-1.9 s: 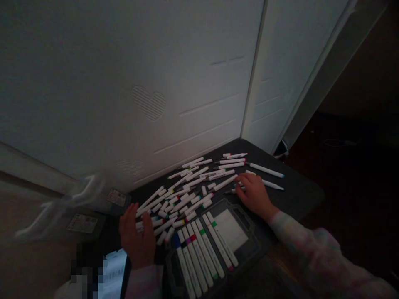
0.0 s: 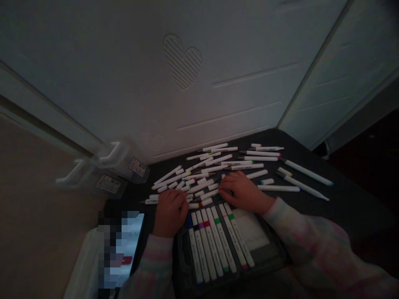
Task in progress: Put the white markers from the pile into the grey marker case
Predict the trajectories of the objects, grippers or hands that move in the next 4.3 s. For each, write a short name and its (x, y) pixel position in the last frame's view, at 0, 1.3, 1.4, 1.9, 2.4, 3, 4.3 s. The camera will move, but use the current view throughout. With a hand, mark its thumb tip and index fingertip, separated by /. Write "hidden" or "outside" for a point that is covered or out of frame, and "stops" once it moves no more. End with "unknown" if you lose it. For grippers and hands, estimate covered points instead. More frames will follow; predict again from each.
left hand: (185, 200)/(190, 197) (128, 181)/(135, 180) (99, 175)/(109, 175) (203, 161)/(199, 163) (181, 171)/(179, 169) (197, 184)/(194, 180) (207, 196)/(210, 193)
right hand: (221, 193)/(220, 194) (222, 189)/(219, 190) (222, 189)/(219, 190) (222, 187)/(219, 190) (221, 186)/(219, 188) (222, 188)/(220, 187) (222, 184)/(220, 183)

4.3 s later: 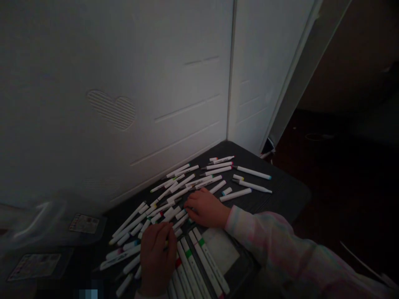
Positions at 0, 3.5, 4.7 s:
left hand: (170, 231)/(174, 227) (149, 233)/(151, 229) (150, 233)/(151, 229)
right hand: (187, 210)/(186, 209) (233, 290)/(218, 271) (254, 185)/(252, 183)

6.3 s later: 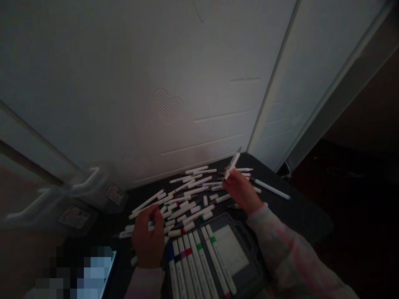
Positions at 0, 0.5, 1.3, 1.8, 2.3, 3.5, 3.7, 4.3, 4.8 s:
white marker with uncapped grey tip: (233, 164) (232, 172) (223, 187) (225, 188) (231, 187) (227, 189) (227, 190) (224, 192) (222, 194)
left hand: (157, 212)/(158, 207) (153, 212)/(150, 205) (124, 216)/(124, 211) (131, 215)/(132, 209) (138, 212)/(137, 207) (149, 211)/(150, 205) (151, 211)/(153, 205) (152, 211)/(155, 206) (150, 211)/(152, 206)
right hand: (229, 172)/(227, 172) (226, 179)/(227, 178) (227, 175)/(226, 183) (228, 173)/(228, 185) (231, 171)/(232, 182) (225, 178)/(223, 188) (226, 176)/(223, 187) (223, 178)/(220, 188) (223, 179)/(223, 190)

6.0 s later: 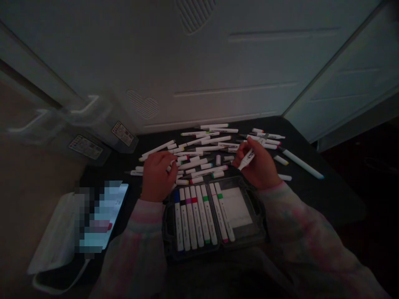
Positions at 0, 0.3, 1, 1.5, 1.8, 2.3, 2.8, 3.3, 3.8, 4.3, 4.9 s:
white marker with uncapped grey tip: (251, 154) (250, 154) (252, 152) (305, 142) (299, 170) (291, 171) (296, 175) (300, 177) stops
left hand: (175, 163)/(178, 160) (194, 172)/(197, 163) (185, 167)/(183, 158) (180, 163)/(181, 156) (177, 161)/(177, 155) (175, 161)/(174, 156) (173, 160)/(173, 156) (171, 161)/(172, 157) (158, 158)/(163, 155) (119, 157)/(121, 152) (98, 171)/(94, 169)
right hand: (247, 137)/(245, 150) (247, 137)/(243, 149) (246, 138)/(243, 147) (281, 146)/(273, 138) (299, 175)/(297, 176) (294, 175)/(291, 173) (289, 171)/(287, 167) (228, 152)/(225, 153) (223, 141)/(221, 144) (198, 134)/(200, 137) (174, 143)/(173, 142)

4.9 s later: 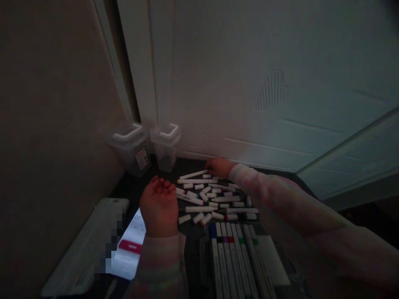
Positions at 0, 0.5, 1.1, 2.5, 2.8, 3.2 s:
white capped marker: (194, 174) (197, 168) (251, 170) (297, 223) (299, 216) (294, 216)
left hand: (160, 182)/(157, 180) (165, 183)/(161, 180) (171, 183)/(169, 180) (282, 228)/(280, 224) (272, 218)/(271, 215) (269, 214)/(268, 213)
right hand: (209, 172)/(206, 170) (208, 168)/(208, 167) (267, 162)/(264, 164) (295, 198)/(286, 202) (309, 200)/(294, 203) (303, 202)/(296, 208)

